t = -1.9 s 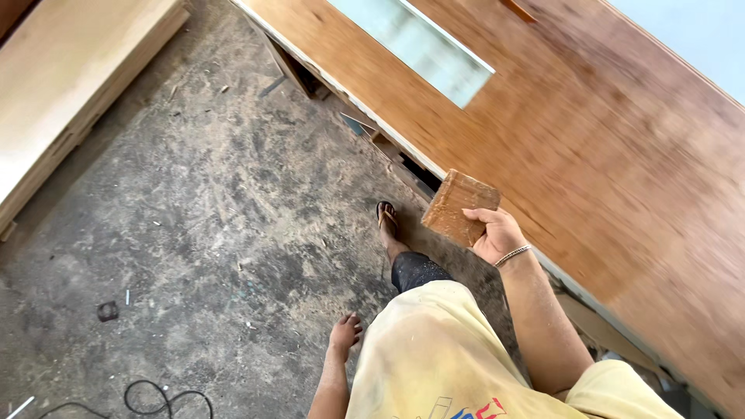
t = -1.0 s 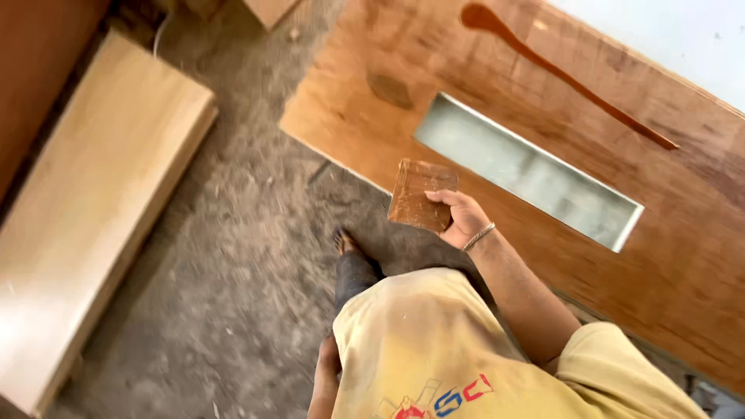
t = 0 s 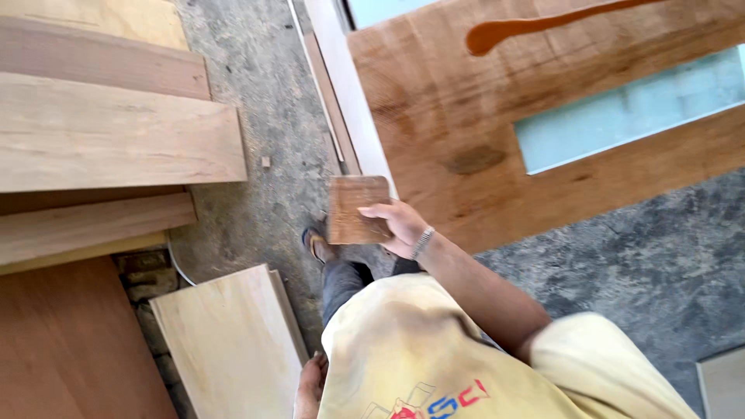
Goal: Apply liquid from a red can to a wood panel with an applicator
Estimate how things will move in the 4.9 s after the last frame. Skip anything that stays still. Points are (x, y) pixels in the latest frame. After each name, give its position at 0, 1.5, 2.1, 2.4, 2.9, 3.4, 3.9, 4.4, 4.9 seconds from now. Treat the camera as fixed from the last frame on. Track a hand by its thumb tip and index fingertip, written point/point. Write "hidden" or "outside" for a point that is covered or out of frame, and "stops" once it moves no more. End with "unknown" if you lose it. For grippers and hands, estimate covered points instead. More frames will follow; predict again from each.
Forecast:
flat brown rectangular spreader: (359, 209) (489, 67) (463, 15) outside (470, 110) (452, 51) (417, 39) (460, 158) outside
left hand: (321, 347)/(332, 348) (195, 61)/(194, 72) outside outside outside outside outside outside outside
right hand: (361, 212)/(356, 203) (473, 83)/(492, 55) (443, 17)/(471, 16) outside (444, 100)/(471, 100) (433, 49)/(461, 52) (416, 42)/(415, 48) (442, 159)/(469, 155) outside

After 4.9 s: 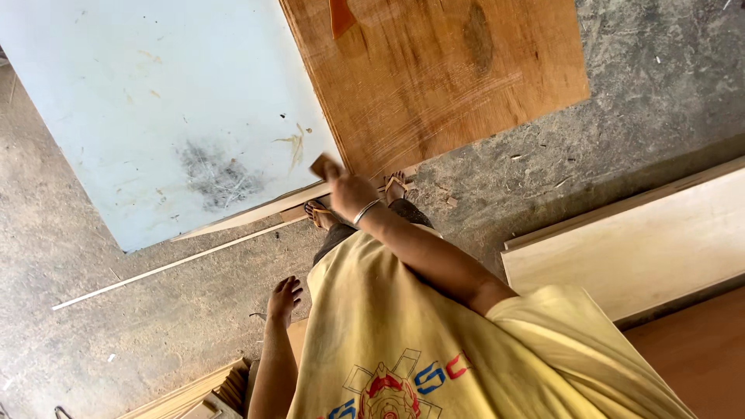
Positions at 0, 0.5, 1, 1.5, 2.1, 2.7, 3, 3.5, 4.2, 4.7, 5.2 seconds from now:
flat brown rectangular spreader: (327, 169) (491, 120) (456, 121) (324, 191) (335, 10) (338, 82) (526, 80) (531, 67) (335, 202) (512, 49) (504, 37)
left hand: (294, 273)/(293, 274) (281, 277)/(281, 278) (304, 257)/(302, 256) (264, 274)/(264, 275) (277, 322)/(282, 320) (232, 274)/(240, 269) (290, 277)/(293, 275) (322, 257)/(324, 257) (270, 290)/(270, 290) (309, 276)/(309, 274) (396, 263)/(392, 265)
right hand: (335, 187)/(329, 167) (484, 147)/(481, 114) (453, 142)/(456, 119) (328, 196)/(322, 199) (336, 34)/outside (342, 82)/(343, 80) (530, 82)/(528, 74) (521, 94)/(535, 57) (340, 201)/(337, 193) (519, 51)/(502, 43) (514, 51)/(494, 41)

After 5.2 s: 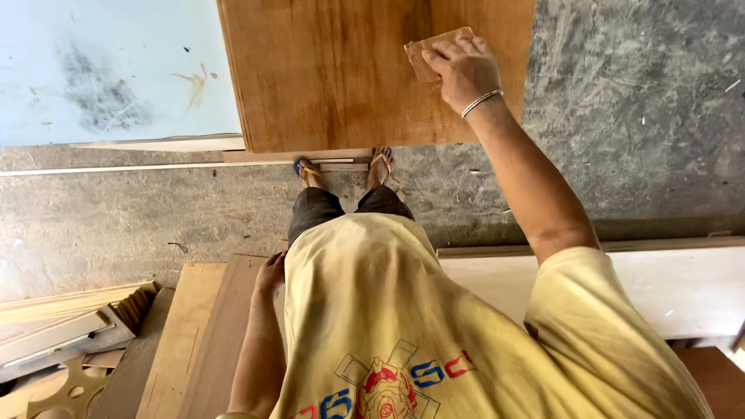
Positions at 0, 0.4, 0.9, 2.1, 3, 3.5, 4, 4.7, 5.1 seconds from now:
flat brown rectangular spreader: (439, 55) (457, 179) (495, 129) (420, 146) (379, 181) (440, 151) (297, 146) (419, 126) (484, 117)
left hand: (289, 248)/(288, 248) (290, 246)/(290, 248) (285, 229)/(285, 231) (288, 223)/(288, 223) (208, 221)/(213, 221) (230, 220)/(232, 221) (240, 233)/(242, 233) (217, 258)/(220, 256) (246, 227)/(249, 224)
right hand: (446, 75)/(427, 56) (475, 187)/(455, 173) (505, 150)/(480, 138) (425, 162)/(407, 138) (385, 196)/(369, 173) (429, 159)/(437, 134) (287, 167)/(302, 141) (413, 150)/(425, 119) (463, 124)/(493, 105)

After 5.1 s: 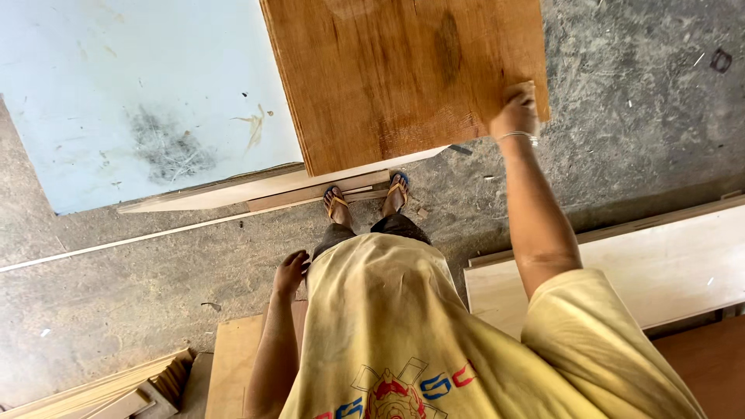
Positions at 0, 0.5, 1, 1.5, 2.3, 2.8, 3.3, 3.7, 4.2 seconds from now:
flat brown rectangular spreader: (521, 99) (335, 146) (275, 233) (598, 200) outside outside outside outside outside
left hand: (305, 250)/(305, 249) (283, 290)/(284, 287) (278, 273)/(279, 270) (389, 258)/(389, 251) outside outside outside outside outside
right hand: (502, 109)/(527, 87) (324, 170)/(342, 145) (270, 229)/(273, 231) (602, 205)/(593, 202) outside outside outside outside outside

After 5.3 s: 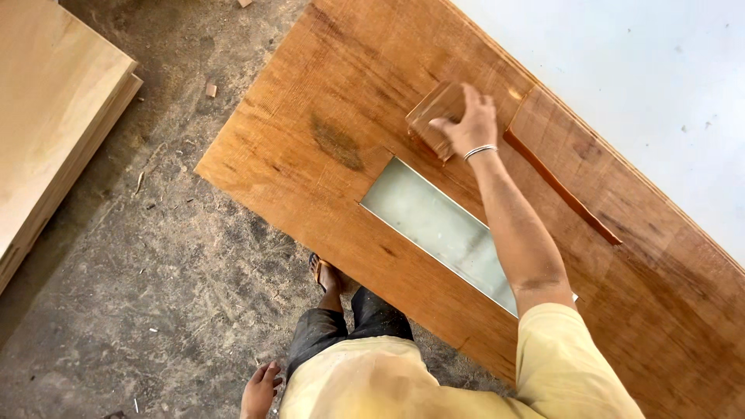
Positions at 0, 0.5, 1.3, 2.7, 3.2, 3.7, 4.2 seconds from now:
flat brown rectangular spreader: (440, 120) (444, 108) (507, 86) (544, 102) (495, 189) (548, 95) (555, 151)
left hand: (274, 362)/(279, 363) (272, 360)/(278, 361) (283, 358)/(287, 358) (289, 351)/(293, 350) (279, 338)/(283, 337) (289, 342)/(291, 342) (295, 347)/(295, 345)
right hand: (433, 123)/(464, 85) (434, 114)/(465, 86) (499, 95)/(536, 70) (532, 107)/(577, 95) (489, 189)/(526, 171) (537, 102)/(579, 90) (544, 161)/(583, 145)

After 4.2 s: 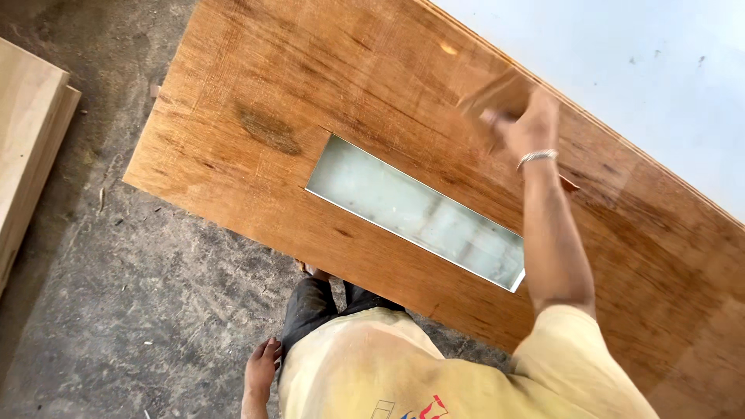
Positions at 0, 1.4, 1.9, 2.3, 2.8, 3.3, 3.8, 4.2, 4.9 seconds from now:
flat brown rectangular spreader: (497, 105) (516, 142) (504, 180) (563, 72) (553, 167) (540, 204) (602, 88) (605, 157) (578, 182)
left hand: (274, 339)/(276, 337) (295, 341)/(298, 340) (285, 335)/(285, 333) (298, 337)/(299, 336) (310, 337)/(308, 337) (315, 323)/(313, 321) (316, 336)/(313, 334) (325, 331)/(324, 330) (328, 322)/(324, 321)
right hand: (487, 117)/(523, 94) (509, 147)/(542, 122) (495, 185)/(527, 172) (551, 81)/(592, 71) (547, 173)/(579, 156) (531, 209)/(562, 194) (590, 98)/(633, 89) (598, 163)/(641, 154) (567, 188)/(609, 178)

